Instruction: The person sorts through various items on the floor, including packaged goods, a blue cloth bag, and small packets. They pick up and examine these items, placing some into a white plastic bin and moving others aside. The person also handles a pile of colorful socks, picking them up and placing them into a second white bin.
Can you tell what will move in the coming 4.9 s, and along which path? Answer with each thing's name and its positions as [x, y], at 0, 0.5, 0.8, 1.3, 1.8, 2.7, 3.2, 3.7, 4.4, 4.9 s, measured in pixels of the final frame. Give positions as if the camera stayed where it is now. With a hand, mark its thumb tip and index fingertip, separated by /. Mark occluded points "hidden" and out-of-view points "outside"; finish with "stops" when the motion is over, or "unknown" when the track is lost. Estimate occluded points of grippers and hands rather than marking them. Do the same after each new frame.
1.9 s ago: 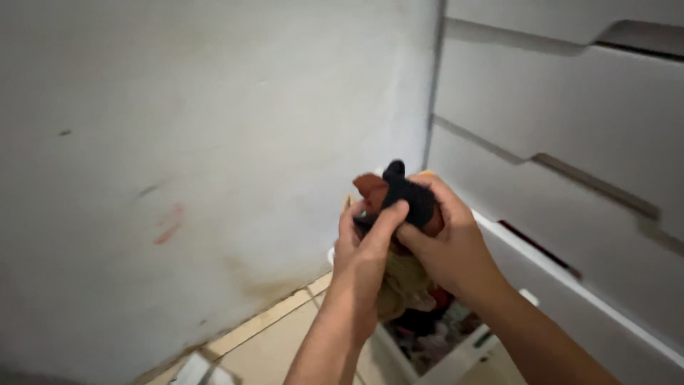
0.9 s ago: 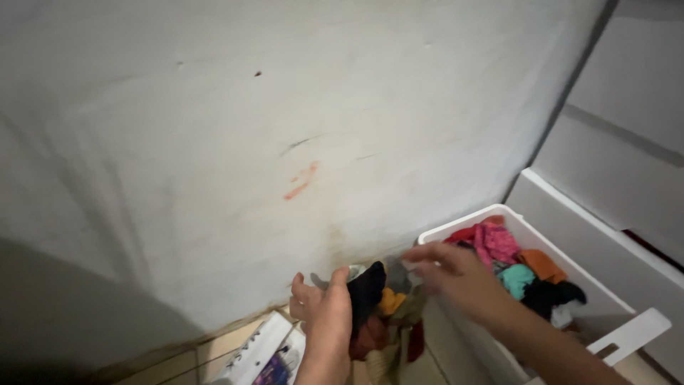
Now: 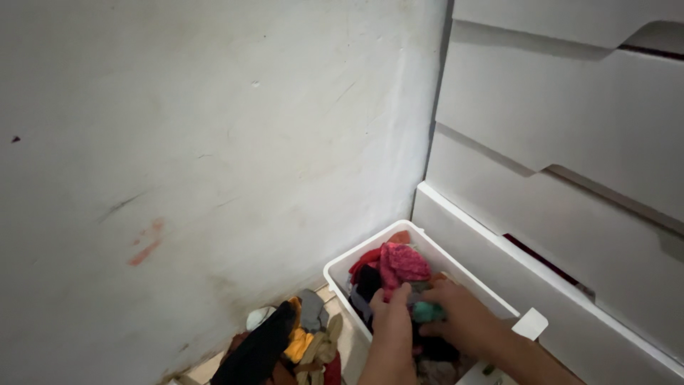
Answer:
bunch of teal and orange socks: [427, 308] [392, 267] [316, 295] outside stops
bunch of pink, black and gray socks: [393, 272] [393, 272] [393, 272] [394, 293] [402, 291] [222, 239] [202, 317] [261, 358] [198, 381] [198, 381]
left hand: [402, 287]/[386, 294] [369, 276]/[395, 274] [293, 300]/[298, 287] [317, 299]/[320, 293] [379, 297]/[374, 298] [174, 292]/[269, 257] [165, 341]/[165, 337] outside/[160, 380] [295, 373]/[269, 374] [331, 338]/[311, 298]
right hand: [424, 331]/[417, 303] [384, 250]/[376, 272] [320, 283]/[325, 282] [394, 296]/[395, 264] [430, 336]/[415, 296] [247, 298]/[238, 260] [187, 348]/[194, 338] [299, 314]/[297, 292] [319, 371]/[301, 366] [415, 375]/[393, 291]

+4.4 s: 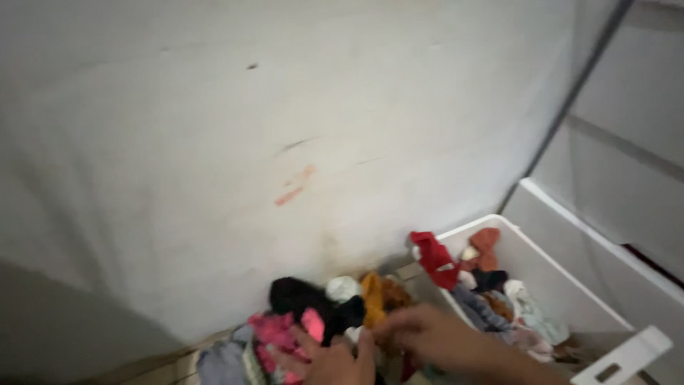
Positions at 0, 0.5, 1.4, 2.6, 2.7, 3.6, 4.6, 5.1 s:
bunch of red, blue-gray and pale socks: [481, 302] [481, 302] [469, 247] [347, 371] outside [383, 276] stops
bunch of black, orange and pale green socks: hidden hidden hidden [532, 371] [532, 371] [532, 371] [500, 331] [458, 243]
left hand: [370, 339]/[340, 336] [418, 312]/[397, 271] [450, 269]/[428, 262] [320, 370]/[303, 301] [332, 379]/[318, 308] [360, 382]/[361, 342] [456, 319]/[445, 273] [380, 259]/[406, 262]
right hand: [400, 341]/[379, 333] [491, 364]/[469, 279] [493, 279]/[481, 251] [363, 367]/[336, 324] outside/[344, 378] [495, 324]/[483, 287] [485, 337]/[474, 315] [463, 274]/[446, 250]

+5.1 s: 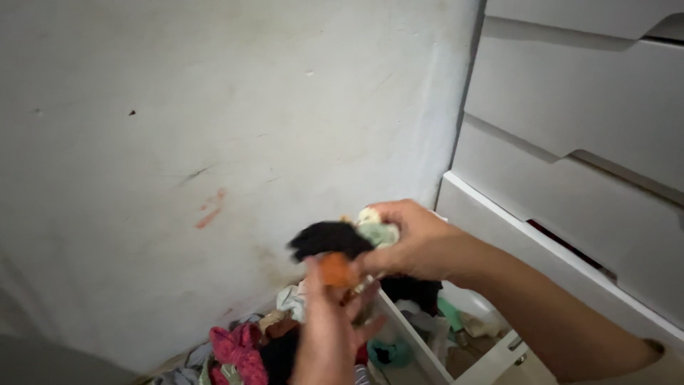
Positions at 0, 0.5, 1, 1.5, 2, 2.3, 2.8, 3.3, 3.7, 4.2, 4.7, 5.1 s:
bunch of black, orange and pale green socks: [342, 246] [338, 343] [289, 351] [289, 351] hidden hidden hidden hidden hidden hidden hidden hidden
bunch of black, gray and green socks: [415, 297] [415, 297] [389, 289] [407, 294] [325, 292] [318, 323] [307, 311] [307, 311] [307, 311] [307, 311] hidden hidden
bunch of rust striped and cream socks: [414, 256] [414, 256] [414, 256] [414, 256] [414, 256] [414, 256] [414, 256] [414, 256] [409, 274] [382, 290] [318, 279] [305, 294]
left hand: [307, 270]/[341, 269] [326, 315]/[306, 310] [357, 293]/[332, 292] [358, 289]/[332, 287] [295, 284]/[299, 291] [298, 297]/[295, 301] [353, 295]/[346, 294] [353, 297]/[339, 304] [357, 299]/[345, 302] [362, 292]/[348, 293] [308, 265]/[284, 248] [386, 289]/[359, 260]
right hand: [357, 272]/[349, 253] [421, 335]/[413, 274] [412, 343]/[376, 277] [409, 307]/[393, 283] [334, 286]/[310, 250] [367, 275]/[357, 263] [459, 358]/[458, 326] [428, 317]/[428, 291] [405, 332]/[400, 318] [407, 309]/[411, 309] [341, 284]/[339, 292] [424, 337]/[429, 334]

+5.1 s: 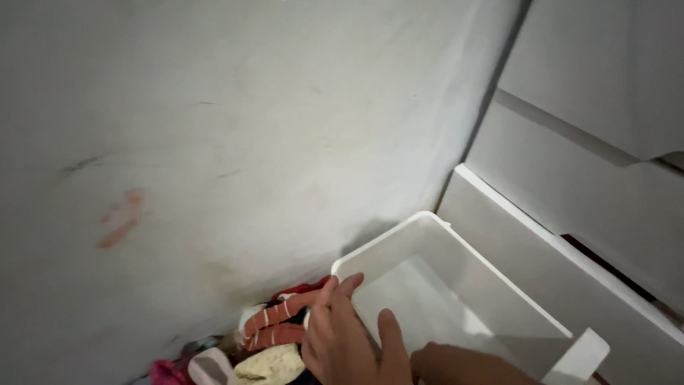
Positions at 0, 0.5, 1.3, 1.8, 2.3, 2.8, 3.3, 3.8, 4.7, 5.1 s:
pink and black scrunchie bundle: hidden hidden outside outside outside [290, 375] [316, 376] [301, 379] [279, 359] [300, 354]
left hand: [385, 318]/[351, 278] [383, 325]/[350, 280] outside outside outside outside outside [269, 381]/[285, 362] [245, 362]/[228, 323] [259, 342]/[278, 331]
right hand: [428, 369]/[433, 364] outside outside outside outside [302, 322]/[284, 318] [305, 351]/[308, 319] [272, 358]/[245, 324] outside/[263, 380] outside/[271, 376]

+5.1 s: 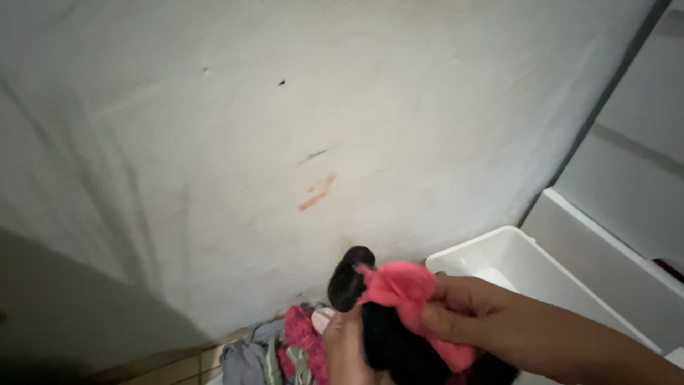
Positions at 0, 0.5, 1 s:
pink and black scrunchie bundle: [401, 310] [489, 257] [484, 290]
left hand: [357, 303]/[372, 298] [421, 255]/[410, 239] [395, 286]/[384, 267]
right hand: [418, 319]/[400, 306] [490, 259]/[479, 257] [480, 281]/[471, 280]

